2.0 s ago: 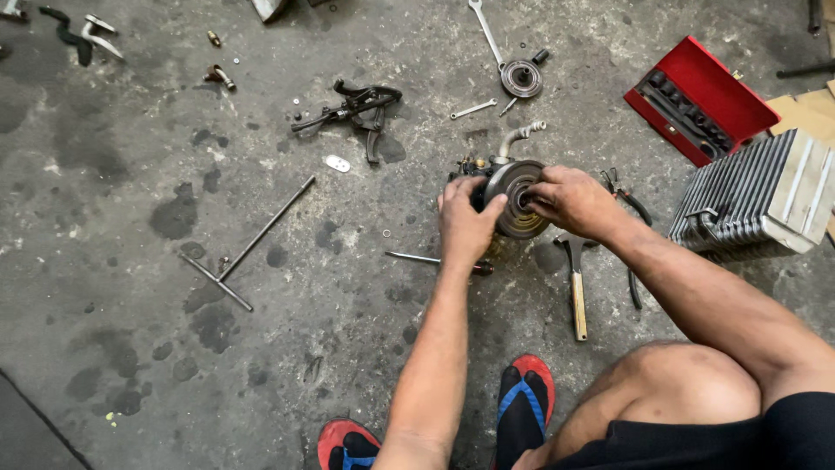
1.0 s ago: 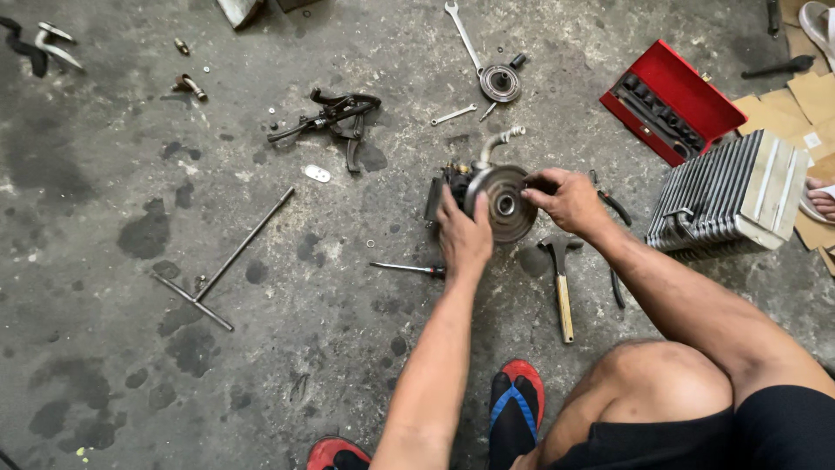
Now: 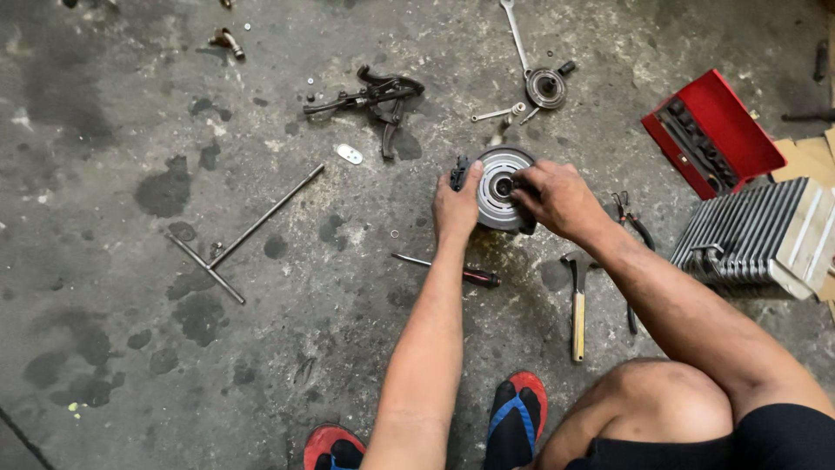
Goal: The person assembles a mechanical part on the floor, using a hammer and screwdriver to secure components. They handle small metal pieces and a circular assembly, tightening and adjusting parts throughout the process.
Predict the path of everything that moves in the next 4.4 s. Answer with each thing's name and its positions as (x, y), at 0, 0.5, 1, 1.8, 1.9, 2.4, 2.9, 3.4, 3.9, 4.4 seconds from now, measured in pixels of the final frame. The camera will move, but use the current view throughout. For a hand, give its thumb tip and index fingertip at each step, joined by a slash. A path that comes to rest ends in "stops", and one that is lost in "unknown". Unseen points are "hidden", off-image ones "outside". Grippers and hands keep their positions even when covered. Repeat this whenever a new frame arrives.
compressor with round pulley: (502, 188) (518, 207) (507, 195) (509, 198) stops
left hand: (479, 164)/(451, 174) (508, 181)/(463, 176) (488, 166)/(462, 172) (496, 167)/(465, 170) stops
right hand: (516, 196)/(516, 179) (528, 205)/(524, 186) (524, 206)/(522, 186) (521, 210)/(512, 191) (523, 211)/(512, 193) (527, 212)/(513, 195) (526, 211)/(511, 194) (523, 212)/(510, 192) (520, 216)/(505, 196) (525, 217)/(504, 198)

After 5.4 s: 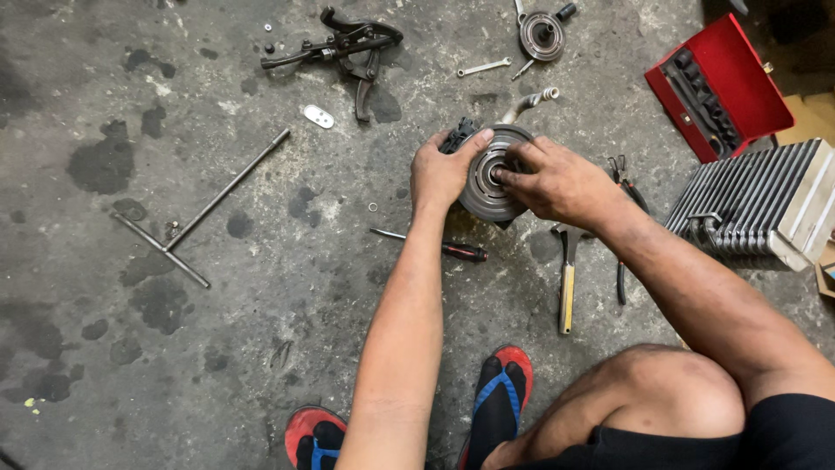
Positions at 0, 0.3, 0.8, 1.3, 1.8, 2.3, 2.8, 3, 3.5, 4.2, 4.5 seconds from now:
compressor with round pulley: (496, 175) (497, 176) (496, 176) (496, 169) (496, 169) (492, 172) (487, 165) (472, 168) (469, 156) (467, 149) (465, 151)
left hand: (489, 135)/(452, 136) (491, 136)/(449, 136) (492, 137)/(448, 135) (489, 133)/(453, 137) (490, 131)/(445, 136) (489, 133)/(455, 139) (476, 126)/(449, 137) (459, 128)/(441, 140) (444, 131)/(426, 142) (460, 153)/(426, 139) (461, 152)/(418, 139)
right hand: (514, 198)/(497, 174) (511, 200)/(496, 176) (501, 185)/(504, 172) (501, 183)/(503, 169) (499, 178)/(507, 166) (505, 184)/(503, 172) (503, 182)/(498, 166) (487, 187)/(480, 167) (486, 173)/(468, 155) (489, 167)/(472, 149) (486, 168)/(471, 147)

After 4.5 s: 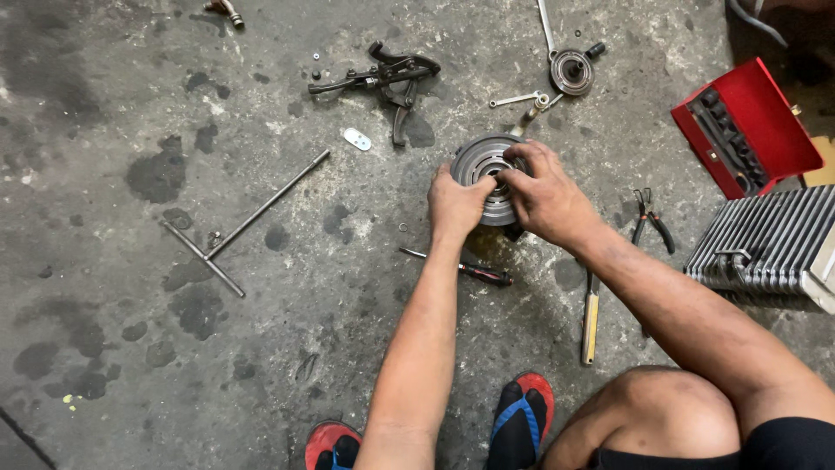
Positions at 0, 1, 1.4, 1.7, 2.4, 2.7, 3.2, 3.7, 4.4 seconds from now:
compressor with round pulley: (493, 178) (501, 195) (503, 196) (499, 186) (500, 189) (499, 189) (501, 189) stops
screwdriver with red and black handle: (461, 266) (550, 271) (574, 205) (535, 191) (534, 205) (535, 206) (538, 205) (537, 203) (542, 209)
left hand: (489, 179)/(447, 164) (491, 194)/(456, 180) (497, 194)/(455, 180) (494, 193)/(456, 178) (493, 191)/(455, 176) (493, 191)/(454, 175) (497, 189)/(453, 173) (504, 191)/(457, 175) (497, 194)/(458, 175)
right hand: (514, 194)/(500, 174) (560, 289)/(559, 259) (611, 164)/(661, 132) (556, 180)/(587, 147) (552, 196)/(577, 164) (555, 197)/(580, 167) (552, 199)/(576, 171) (553, 197)/(576, 169) (563, 219)/(562, 197)

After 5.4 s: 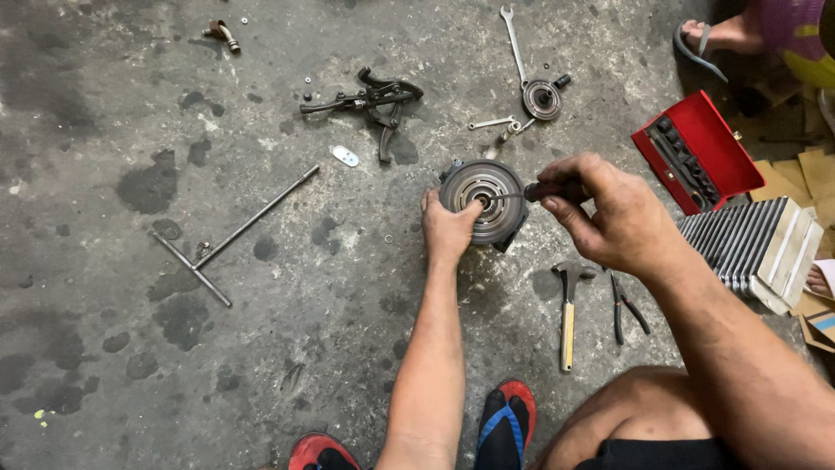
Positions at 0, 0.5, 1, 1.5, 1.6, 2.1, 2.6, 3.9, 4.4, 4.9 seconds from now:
compressor with round pulley: (481, 202) (481, 202) (479, 202) (481, 203) (483, 202) (477, 203) (471, 198) stops
screwdriver with red and black handle: (532, 192) (531, 192) (529, 195) (532, 194) (538, 192) (536, 189) (533, 188) (544, 175) (537, 200) (546, 197)
left hand: (475, 203)/(436, 187) (475, 201)/(439, 187) (474, 202)/(439, 189) (475, 203)/(438, 188) (475, 203)/(438, 187) (470, 206)/(448, 189) (469, 195)/(438, 180) (462, 192)/(435, 175) (461, 190)/(432, 173) (450, 180)/(428, 173)
right hand: (546, 206)/(549, 176) (547, 207)/(551, 177) (541, 210)/(544, 183) (548, 204)/(551, 181) (558, 195)/(559, 176) (557, 202)/(556, 178) (539, 203)/(543, 168) (556, 174)/(559, 164) (550, 221)/(538, 205) (554, 198)/(555, 183)

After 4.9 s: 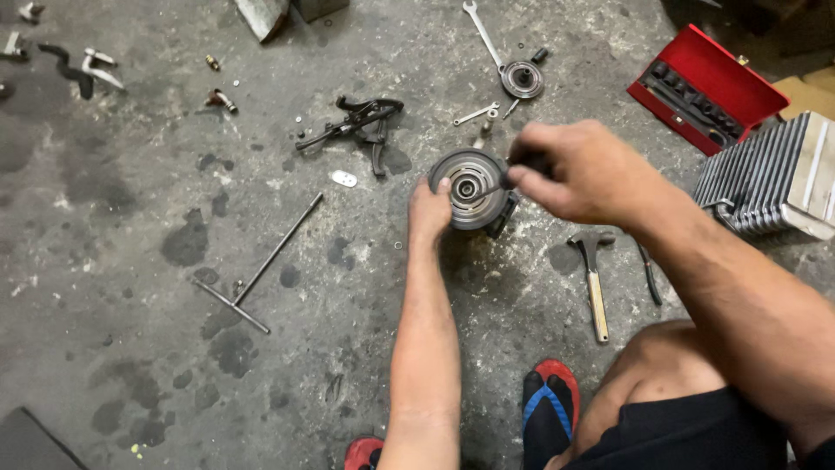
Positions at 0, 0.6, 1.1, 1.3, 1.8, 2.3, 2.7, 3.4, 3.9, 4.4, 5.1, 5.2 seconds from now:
compressor with round pulley: (468, 188) (466, 190) (474, 199) (470, 197) (460, 189) (456, 185) (457, 183) (459, 190) (455, 187) (450, 186) (443, 194) (439, 194)
screwdriver with red and black handle: (509, 181) (504, 173) (507, 176) (509, 174) (608, 154) (560, 234) (556, 234) (580, 248) (571, 243) (562, 239) stops
left hand: (445, 180)/(426, 178) (461, 194)/(425, 179) (467, 199)/(426, 177) (464, 197)/(428, 178) (454, 191)/(421, 177) (452, 185)/(425, 176) (449, 187)/(406, 180) (453, 191)/(412, 181) (452, 188)/(413, 177) (450, 181)/(412, 175) (439, 191)/(399, 185) (439, 192)/(400, 188)
right hand: (515, 182)/(516, 166) (516, 175)/(518, 162) (508, 163)/(531, 154) (511, 166)/(531, 155) (619, 125)/(624, 124) (562, 211)/(570, 212) (567, 227)/(571, 220) (570, 206)/(574, 200) (468, 111)/(468, 107) (528, 94)/(547, 89) (517, 74)/(518, 76) (530, 74)/(531, 75)

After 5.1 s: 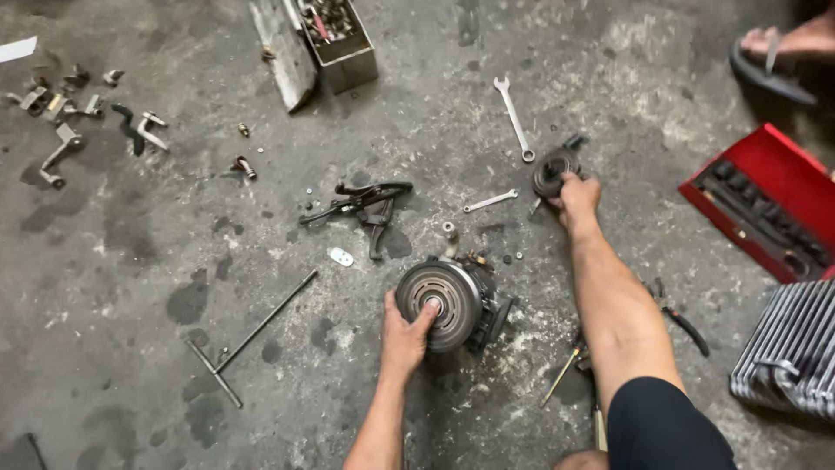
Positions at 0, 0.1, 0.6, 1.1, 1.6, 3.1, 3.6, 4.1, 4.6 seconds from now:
compressor with round pulley: (438, 305) (435, 305) (465, 300) (476, 308) (479, 311) (453, 328) (445, 325) (432, 324) (441, 317)
round clutch plate: (556, 175) (554, 175) (504, 301) (384, 338) (404, 333) (428, 332) (425, 326) (420, 321) (432, 314)
left hand: (430, 306)/(398, 288) (431, 307)/(400, 290) (451, 296)/(419, 285) (451, 302)/(441, 278) (451, 305)/(442, 279) (441, 306)/(425, 291) (463, 332)/(427, 275) (454, 327)/(418, 268) (459, 313)/(420, 268)
right hand: (558, 171)/(561, 172) (569, 175)/(572, 175) (533, 281)/(529, 249) (443, 341)/(416, 304) (455, 347)/(427, 317) (452, 357)/(466, 287) (462, 368)/(474, 269) (437, 368)/(469, 279) (456, 345)/(480, 269)

